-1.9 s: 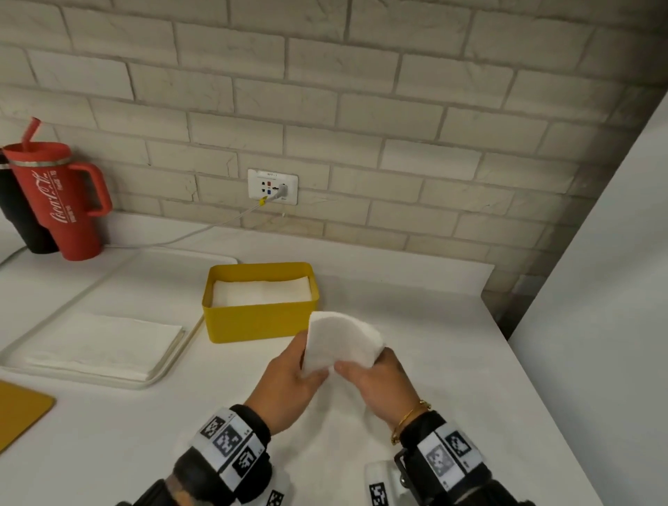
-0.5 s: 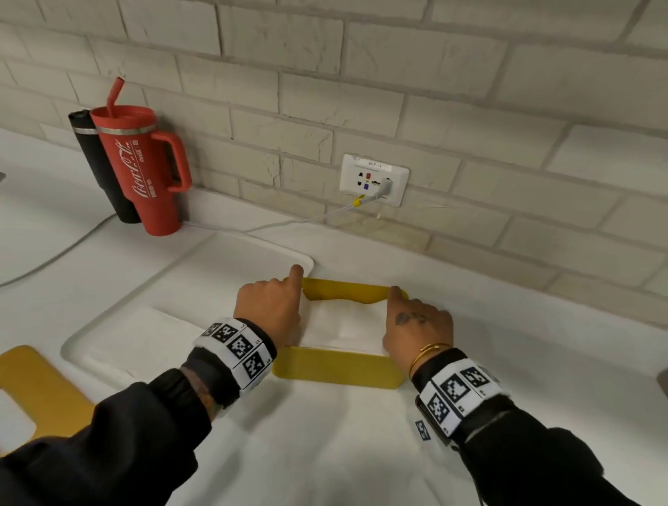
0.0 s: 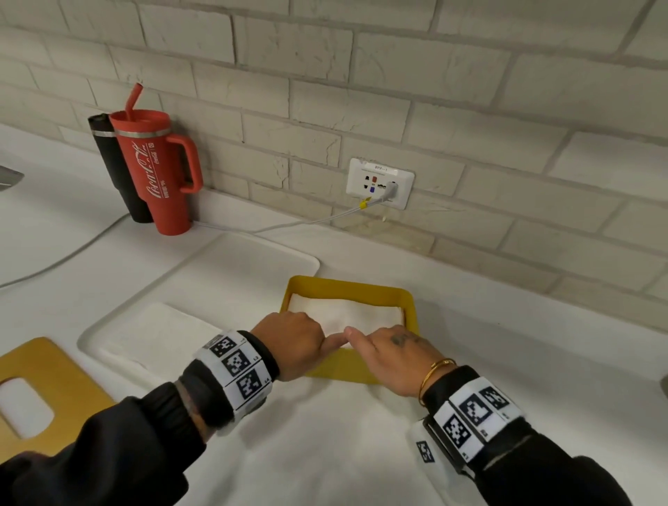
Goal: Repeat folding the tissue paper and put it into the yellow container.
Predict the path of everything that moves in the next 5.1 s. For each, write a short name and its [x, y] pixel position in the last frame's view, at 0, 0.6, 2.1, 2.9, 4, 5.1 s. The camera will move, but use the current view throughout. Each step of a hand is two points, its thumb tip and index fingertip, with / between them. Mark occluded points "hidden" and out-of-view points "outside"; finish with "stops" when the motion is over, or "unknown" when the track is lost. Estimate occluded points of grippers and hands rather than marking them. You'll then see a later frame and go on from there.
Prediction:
left hand: [343, 334]/[297, 357] [336, 323]/[318, 328] [302, 322]/[310, 317] [304, 307]/[291, 302] outside outside
right hand: [354, 333]/[357, 345] [363, 325]/[372, 344] [374, 336]/[395, 335] [390, 359]/[406, 321] outside outside

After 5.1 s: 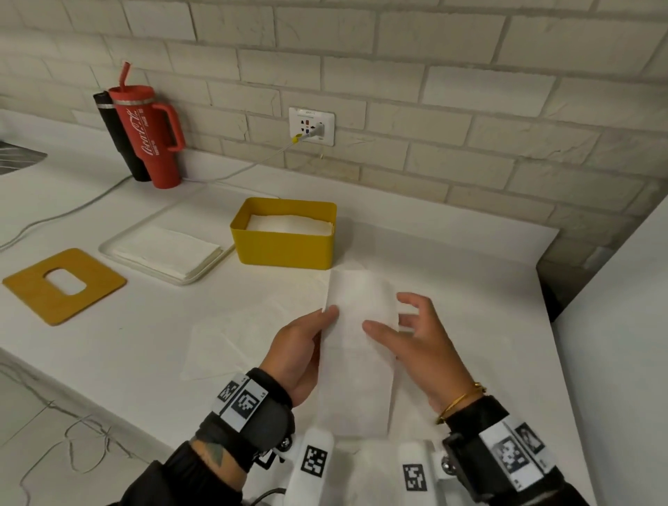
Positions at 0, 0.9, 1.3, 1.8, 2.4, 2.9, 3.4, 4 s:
bunch of white tissues: [357, 353] [337, 353] [311, 355] [305, 349] [326, 338] [343, 306] [371, 324] [367, 315]
white tissue sheet: hidden hidden [409, 409] [420, 367] [427, 355] [413, 313] [380, 307] [367, 314]
left hand: [336, 312]/[359, 316] [320, 313]/[332, 314] [284, 312]/[301, 314] [278, 303]/[293, 306] [305, 292]/[318, 297] [338, 265]/[351, 269] [360, 288]/[369, 275] [346, 266]/[371, 276]
right hand: [365, 324]/[388, 300] [396, 315]/[402, 311] [420, 380]/[417, 350] [449, 356]/[457, 325] [460, 317]/[463, 314] [417, 282]/[407, 278] [400, 283]/[402, 269] [388, 275]/[380, 269]

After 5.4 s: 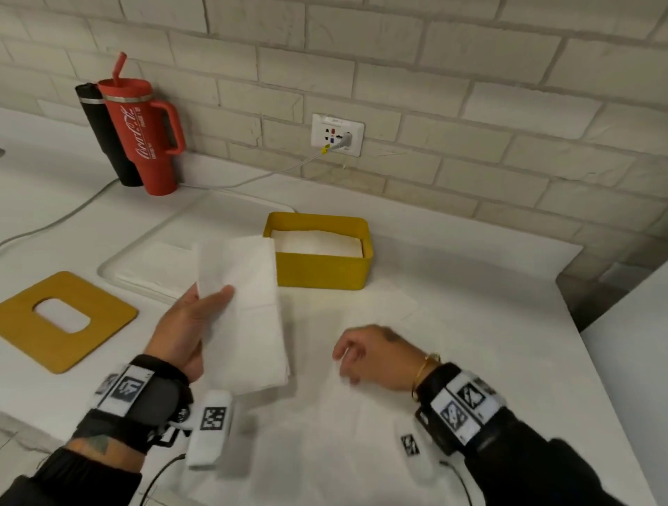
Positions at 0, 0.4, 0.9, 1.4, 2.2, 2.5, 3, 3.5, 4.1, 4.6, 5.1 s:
bunch of white tissues: [242, 313] [214, 335] [219, 318] [274, 302] [265, 304] [262, 297] [279, 328] [268, 322] [254, 314] [262, 320] [276, 325]
white tissue sheet: hidden [320, 348] [293, 295] [272, 301] [263, 304] hidden hidden hidden hidden hidden hidden
left hand: [232, 289]/[240, 274] [207, 308]/[219, 295] [215, 290]/[229, 282] [253, 254]/[288, 270] [257, 268]/[280, 277] [249, 264]/[266, 266] [272, 289]/[290, 295] [261, 288]/[277, 295] [243, 283]/[257, 284] [252, 285]/[264, 288] [266, 288]/[282, 293]
right hand: [345, 368]/[335, 361] [318, 336]/[298, 327] [311, 286]/[318, 288] [289, 286]/[285, 282] [266, 323]/[275, 309] [338, 358]/[340, 347] [364, 421]/[383, 371] [328, 412]/[325, 399] [321, 367]/[329, 375] [403, 396]/[438, 400] [364, 372]/[375, 356]

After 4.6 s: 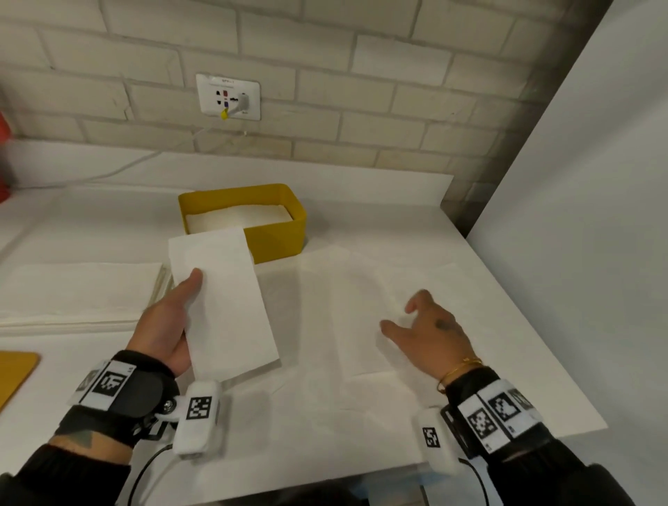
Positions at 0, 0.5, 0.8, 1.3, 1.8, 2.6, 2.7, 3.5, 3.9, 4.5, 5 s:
bunch of white tissues: [224, 305] [241, 305] [249, 304] [255, 307] [265, 310] [270, 298] [267, 299] [310, 296] [348, 315] [375, 323] [388, 311]
white tissue sheet: [360, 326] [360, 326] [360, 291] [377, 306] [298, 257] [266, 295] [263, 296] hidden hidden hidden hidden
white tissue sheet: hidden hidden hidden hidden hidden hidden hidden [422, 308] [412, 300] [419, 280] [388, 311]
left hand: [202, 271]/[215, 272] [219, 271]/[235, 272] [227, 268]/[241, 269] [234, 273]/[248, 275] [248, 261]/[268, 264] [221, 253]/[264, 256] [218, 254]/[262, 256] [296, 265]/[303, 267] [333, 283]/[335, 285] [365, 286]/[358, 278] [347, 271]/[369, 274]
right hand: [380, 321]/[404, 314] [336, 319]/[338, 304] [350, 308]/[355, 304] [370, 292]/[371, 296] [317, 258]/[317, 244] [283, 264]/[275, 271] [280, 263]/[275, 275] [429, 274]/[439, 281] [414, 288]/[423, 284] [423, 253]/[424, 251] [392, 278]/[393, 285]

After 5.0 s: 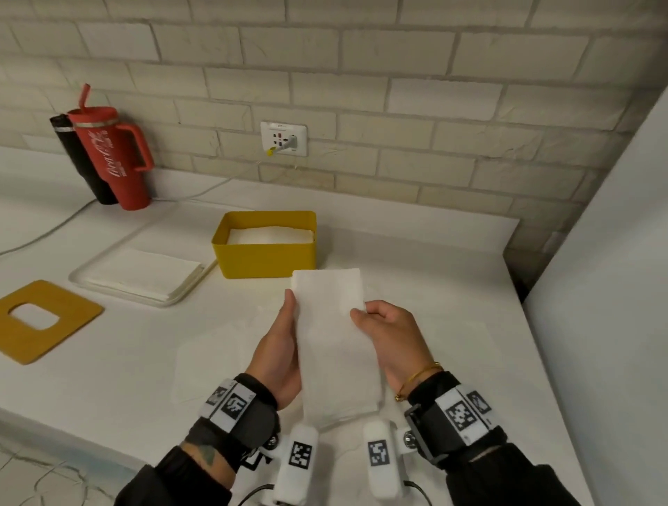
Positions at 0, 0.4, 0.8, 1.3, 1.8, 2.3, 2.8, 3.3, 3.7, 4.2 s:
bunch of white tissues: [335, 345] [321, 349] [309, 350] [298, 350] [336, 349] [318, 329] [312, 332] [273, 337] [234, 359] [230, 348]
white tissue sheet: hidden hidden [472, 350] [467, 346] [401, 237] [324, 326] [312, 332] hidden hidden hidden
white tissue sheet: hidden hidden hidden hidden hidden hidden hidden [378, 310] [338, 288] [360, 237]
left hand: [294, 294]/[331, 304] [306, 308]/[321, 308] [292, 310]/[303, 309] [280, 311]/[292, 312] [317, 309]/[327, 313] [279, 287]/[315, 294] [297, 300]/[311, 301] [255, 301]/[267, 301] [215, 324]/[231, 320] [208, 312]/[224, 309]
right hand: [350, 313]/[349, 320] [367, 318]/[374, 315] [455, 334]/[447, 316] [462, 329]/[468, 323] [406, 223]/[401, 184] [348, 321]/[337, 307] [332, 337]/[326, 322] [398, 297]/[397, 299] [344, 293]/[364, 274] [371, 221]/[370, 215]

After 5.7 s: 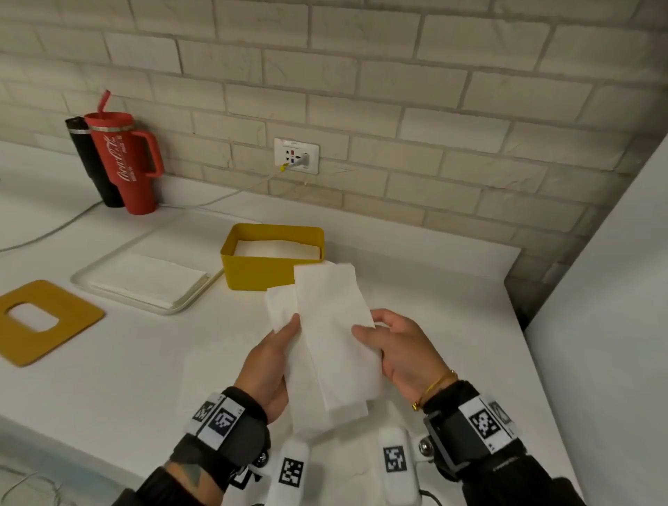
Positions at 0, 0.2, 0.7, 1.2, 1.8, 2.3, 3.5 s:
bunch of white tissues: [308, 370] [303, 369] [297, 341] [315, 362] [313, 361] [311, 367] [234, 359]
white tissue sheet: [337, 334] [335, 344] [301, 336] [318, 362] [321, 353] [311, 367] hidden
left hand: [299, 316]/[312, 316] [294, 322]/[306, 321] [288, 332]/[306, 332] [298, 334]/[311, 331] [286, 327]/[295, 324] [253, 313]/[300, 319] [207, 325]/[221, 328]
right hand: [354, 329]/[353, 322] [347, 334]/[350, 328] [290, 348]/[294, 332] [342, 325]/[350, 328] [342, 327]/[350, 328] [325, 329]/[329, 326] [366, 329]/[371, 340]

